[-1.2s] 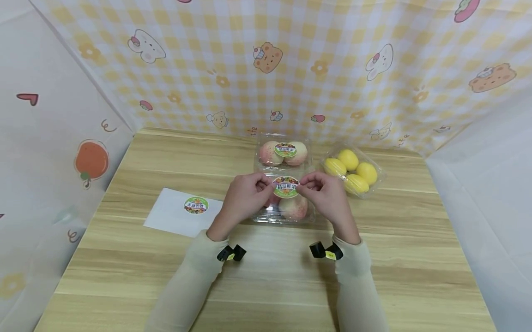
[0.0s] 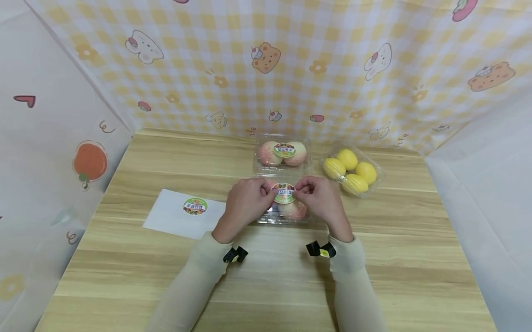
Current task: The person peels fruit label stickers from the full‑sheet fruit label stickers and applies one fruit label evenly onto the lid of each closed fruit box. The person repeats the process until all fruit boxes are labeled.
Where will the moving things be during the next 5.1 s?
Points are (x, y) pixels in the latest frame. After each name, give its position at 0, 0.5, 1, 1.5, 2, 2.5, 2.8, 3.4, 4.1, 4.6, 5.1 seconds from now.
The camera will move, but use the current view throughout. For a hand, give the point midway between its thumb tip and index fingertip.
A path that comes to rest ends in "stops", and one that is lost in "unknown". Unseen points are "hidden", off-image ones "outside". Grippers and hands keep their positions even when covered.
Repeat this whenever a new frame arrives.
left hand: (270, 194) (270, 196) (270, 199) (270, 197) (276, 197) (271, 197) (266, 195) (250, 193) (249, 200) (245, 201) (239, 196)
right hand: (293, 193) (292, 194) (291, 196) (290, 196) (283, 197) (289, 196) (296, 195) (309, 196) (312, 205) (312, 208) (305, 214)

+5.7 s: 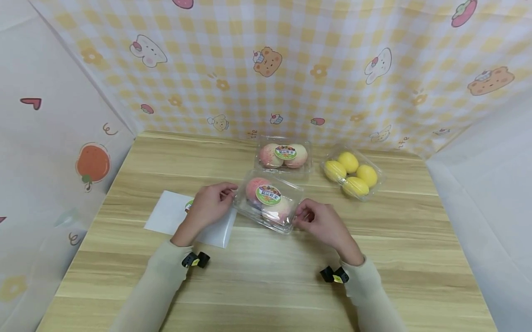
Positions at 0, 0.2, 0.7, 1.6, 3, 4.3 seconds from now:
oval fruit label sticker: (268, 195) (264, 194) (255, 194) (242, 184) (219, 168) (216, 158)
clear plastic box of peaches: (269, 200) (265, 200) (257, 200) (243, 191) (222, 177) (217, 163)
left hand: (231, 191) (227, 190) (218, 189) (207, 176) (188, 171) (187, 177)
right hand: (293, 221) (288, 223) (277, 225) (258, 220) (237, 198) (243, 171)

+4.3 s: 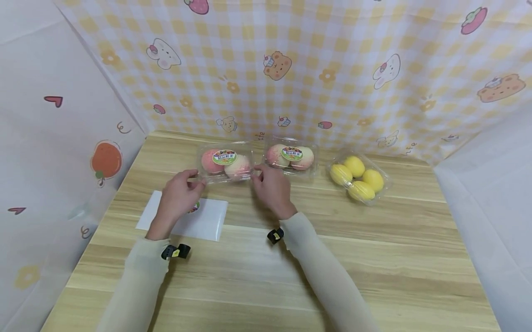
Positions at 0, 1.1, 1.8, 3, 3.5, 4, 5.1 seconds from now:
clear plastic box of lemons: (357, 178) (357, 178) (357, 178) (357, 178) (357, 178) (358, 178) (361, 189)
left hand: (196, 175) (201, 178) (211, 174) (309, 184) (328, 184) (332, 180) (331, 189)
right hand: (250, 171) (249, 166) (286, 179) (368, 185) (387, 191) (385, 192) (393, 198)

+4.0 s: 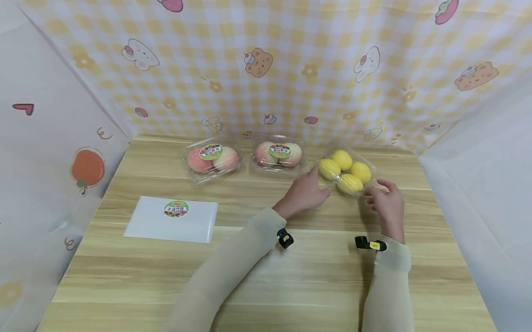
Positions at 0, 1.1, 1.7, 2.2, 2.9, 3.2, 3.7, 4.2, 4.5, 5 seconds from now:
clear plastic box of lemons: (345, 172) (348, 182) (348, 192) (343, 200) (331, 204) (322, 205) (306, 204) (292, 204) (285, 204) (278, 203)
left hand: (320, 175) (319, 184) (316, 183) (311, 191) (297, 198) (288, 199) (272, 199) (258, 198) (251, 199) (244, 199)
right hand: (373, 184) (380, 190) (379, 197) (375, 201) (361, 203) (352, 204) (336, 204) (322, 204) (314, 204) (308, 204)

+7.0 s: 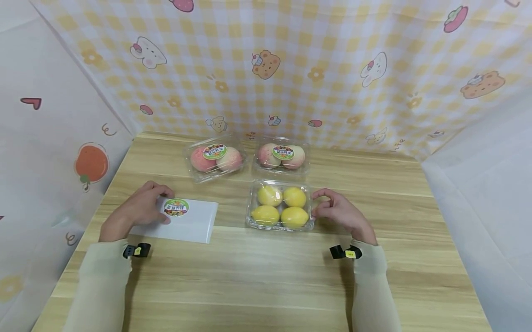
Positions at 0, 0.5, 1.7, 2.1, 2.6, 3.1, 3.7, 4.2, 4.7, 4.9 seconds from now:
white sticker backing sheet: (172, 219) (177, 221) (191, 217) (220, 215) (254, 217) (275, 221) (282, 225) stops
oval fruit label sticker: (175, 207) (178, 209) (200, 199) (227, 198) (263, 201) (281, 206) (287, 209) stops
left hand: (167, 210) (171, 213) (198, 208) (226, 207) (263, 208) (281, 215) (290, 217) stops
right hand: (311, 206) (311, 207) (311, 207) (311, 207) (313, 205) (317, 194) (298, 205) (294, 205) (297, 204) (299, 204)

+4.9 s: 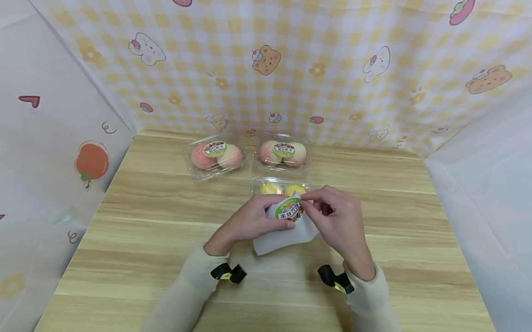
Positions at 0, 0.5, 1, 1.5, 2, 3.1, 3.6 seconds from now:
white sticker backing sheet: (285, 225) (291, 225) (287, 224) (282, 220) (282, 205) (260, 206) (225, 206)
oval fruit label sticker: (289, 209) (292, 217) (288, 223) (288, 222) (284, 217) (285, 207) (286, 208)
left hand: (294, 218) (294, 214) (286, 210) (282, 211) (272, 207) (233, 203) (197, 204)
right hand: (300, 202) (299, 205) (295, 212) stops

